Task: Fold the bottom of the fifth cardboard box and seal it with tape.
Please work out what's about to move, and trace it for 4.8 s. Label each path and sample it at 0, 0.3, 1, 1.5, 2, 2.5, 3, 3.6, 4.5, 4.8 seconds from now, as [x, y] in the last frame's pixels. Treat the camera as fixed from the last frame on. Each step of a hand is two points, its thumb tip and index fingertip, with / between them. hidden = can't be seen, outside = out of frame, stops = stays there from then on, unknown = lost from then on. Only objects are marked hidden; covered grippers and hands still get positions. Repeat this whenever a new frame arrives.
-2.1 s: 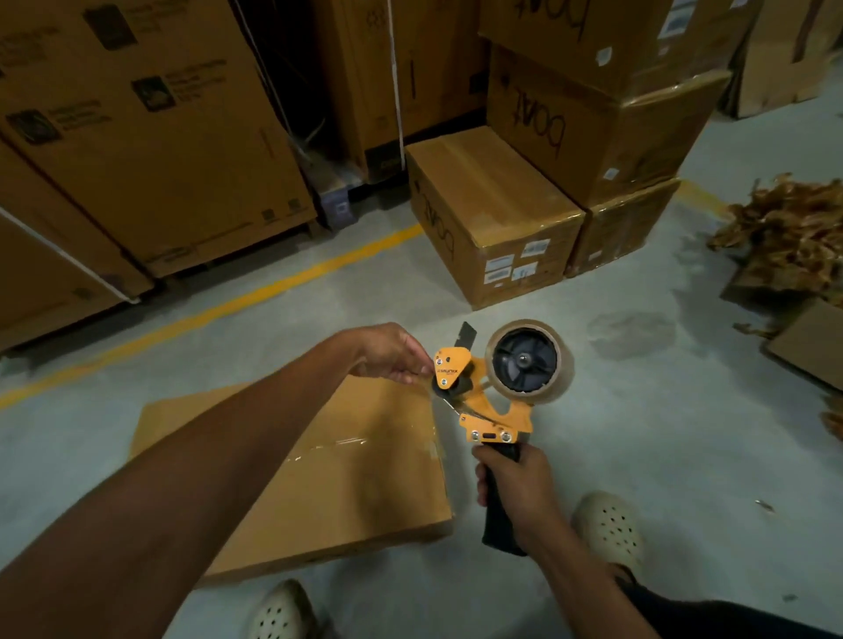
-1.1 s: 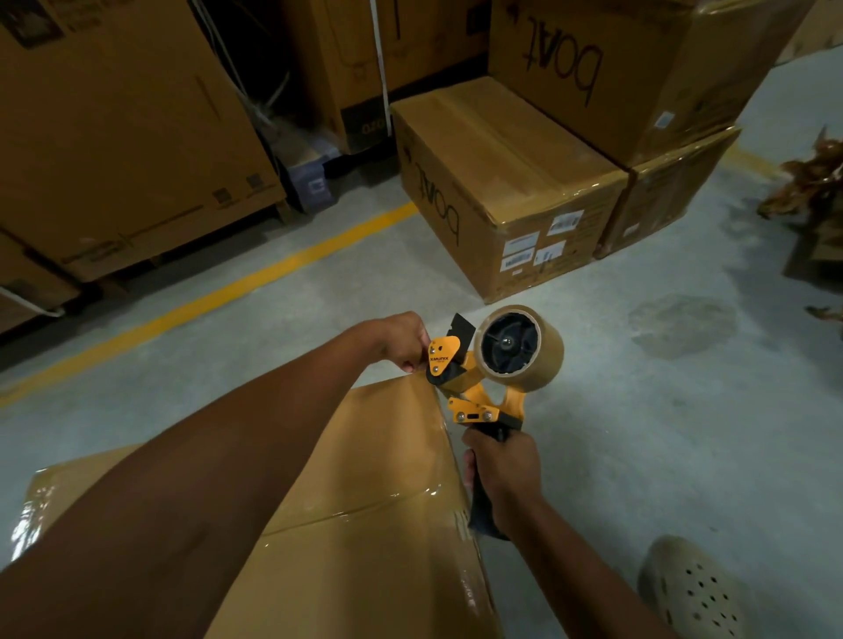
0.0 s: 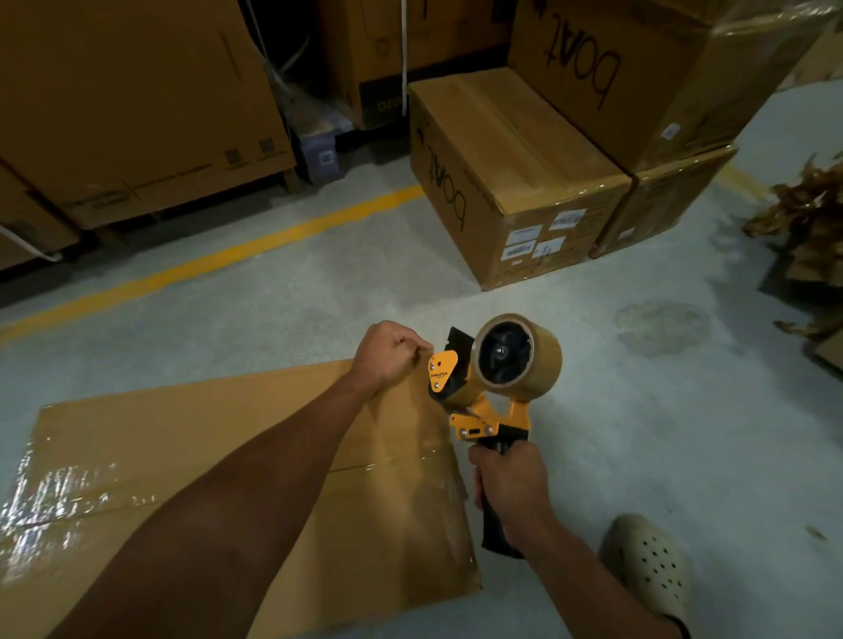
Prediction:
orange and black tape dispenser: [490, 406] [504, 463] [496, 414] [459, 384] [477, 436] [492, 470] [525, 553] [543, 593] outside [552, 576]
left hand: [411, 340]/[428, 348] [412, 342]/[430, 351] [426, 340]/[426, 343] [391, 331]/[392, 332] [393, 347]/[401, 351] [413, 394]/[423, 392] [418, 397]/[419, 395] [452, 446]/[440, 409] [447, 442]/[440, 414] [459, 468]/[441, 467]
right hand: [472, 456]/[474, 466] [486, 519]/[491, 538] [485, 460]/[488, 474] [450, 422]/[453, 438] [464, 476]/[471, 498] [473, 509]/[480, 530] [506, 602]/[510, 613] [520, 629]/outside outside [518, 606]/[529, 626]

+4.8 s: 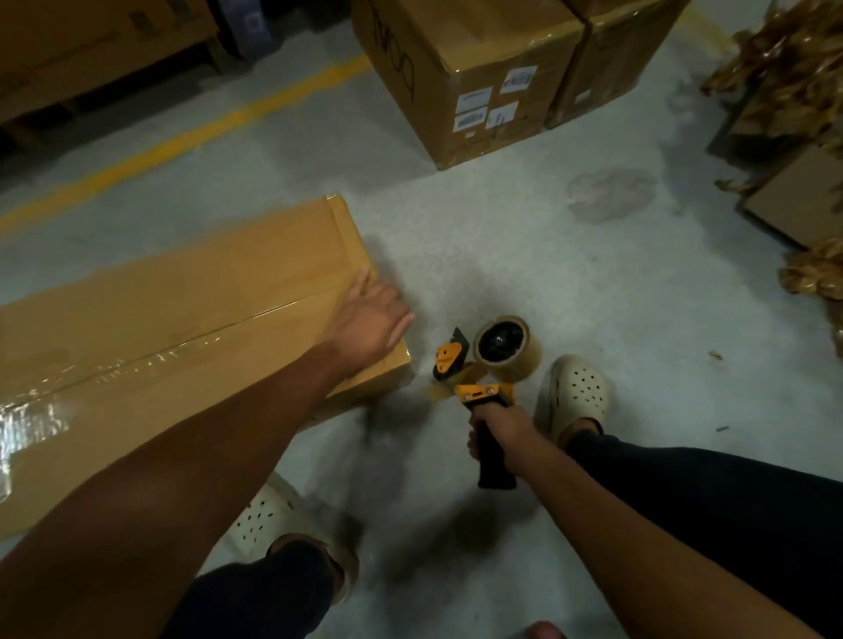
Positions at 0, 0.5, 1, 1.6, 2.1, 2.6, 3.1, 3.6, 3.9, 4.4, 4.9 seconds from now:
orange and black tape dispenser: [485, 381] [473, 328] [487, 351] stops
taped brown cardboard box: [198, 349] [198, 349] [198, 349] [198, 349] [198, 349] [198, 349] [198, 349] [189, 352] [216, 285] [293, 223] [296, 230]
left hand: [410, 316]/[398, 321] [409, 325]/[399, 333] [391, 299]/[364, 263] [364, 220]/[340, 189] [340, 189]/[332, 211] [337, 185]/[338, 208] [361, 219]/[340, 193] [353, 215]/[335, 207] [416, 222]/[408, 209] [410, 281]/[404, 251] [279, 300]/[251, 328]
right hand: [464, 414]/[473, 425] [460, 358]/[462, 367] [414, 303]/[402, 311] [381, 309]/[384, 282] [344, 241]/[355, 242] [359, 279]/[375, 255] [372, 292]/[375, 280] [379, 301]/[383, 295] [395, 309]/[395, 313] [365, 357]/[367, 361] [412, 244]/[442, 248]

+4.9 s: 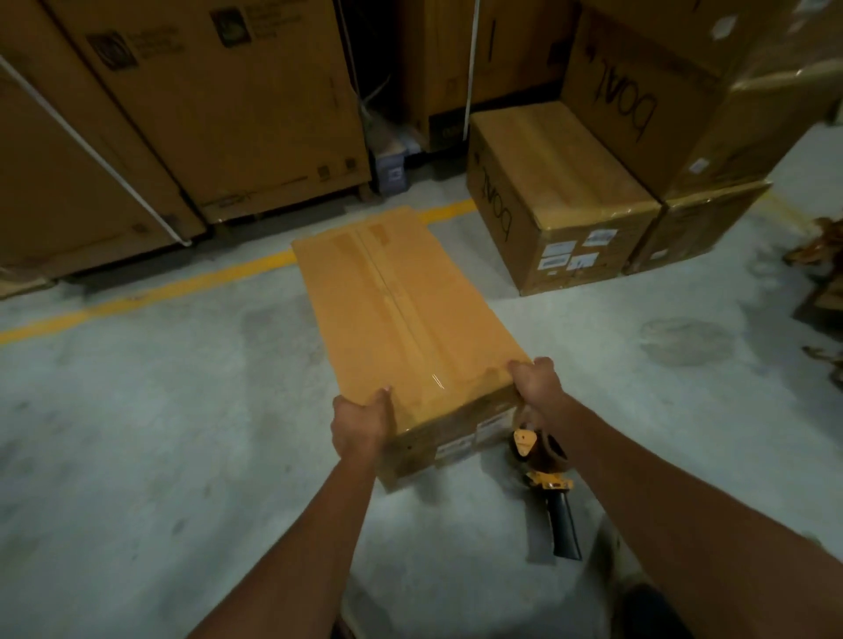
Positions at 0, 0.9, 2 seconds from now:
taped brown cardboard box: [408, 336] [661, 105] [617, 130]
left hand: [385, 387]/[356, 404] [499, 110]/[495, 122] [585, 101]/[572, 106]
right hand: [497, 362]/[520, 369] [774, 129]/[789, 137] [649, 171]/[671, 102]

